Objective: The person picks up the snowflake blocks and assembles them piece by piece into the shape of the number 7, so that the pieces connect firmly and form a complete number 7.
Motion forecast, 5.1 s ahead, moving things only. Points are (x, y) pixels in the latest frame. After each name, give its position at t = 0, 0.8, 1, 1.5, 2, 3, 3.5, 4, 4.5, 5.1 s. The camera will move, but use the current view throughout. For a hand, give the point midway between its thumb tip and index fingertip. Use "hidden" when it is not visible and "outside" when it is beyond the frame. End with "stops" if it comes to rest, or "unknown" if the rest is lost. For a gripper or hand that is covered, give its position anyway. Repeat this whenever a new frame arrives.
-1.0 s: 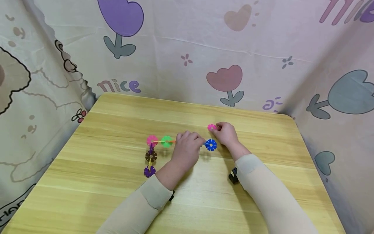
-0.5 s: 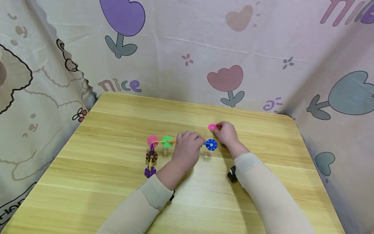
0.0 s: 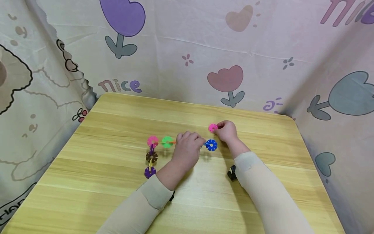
pink snowflake block: (213, 129) (218, 133) (219, 137) (221, 144) (221, 145) (222, 145) (220, 148) (221, 157) hidden hidden
multicolored 7-shaped snowflake block assembly: (170, 142) (170, 143) (169, 143) (169, 144) (170, 145) (171, 145) (170, 142) (177, 145) (185, 149) (192, 155)
left hand: (200, 143) (198, 143) (198, 143) (198, 143) (199, 143) (201, 143) (200, 145) (206, 153) (193, 153) (196, 159)
right hand: (212, 129) (218, 134) (220, 138) (222, 145) (220, 147) (219, 147) (215, 151) (211, 158) (218, 164) (207, 170)

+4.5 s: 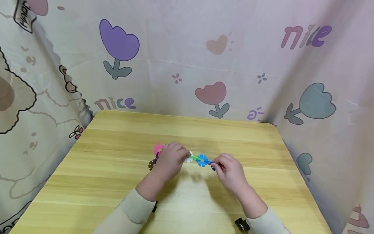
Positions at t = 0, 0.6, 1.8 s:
multicolored 7-shaped snowflake block assembly: (178, 154) (184, 159) (201, 156)
left hand: (185, 157) (188, 163) (174, 144)
right hand: (208, 166) (199, 173) (204, 180)

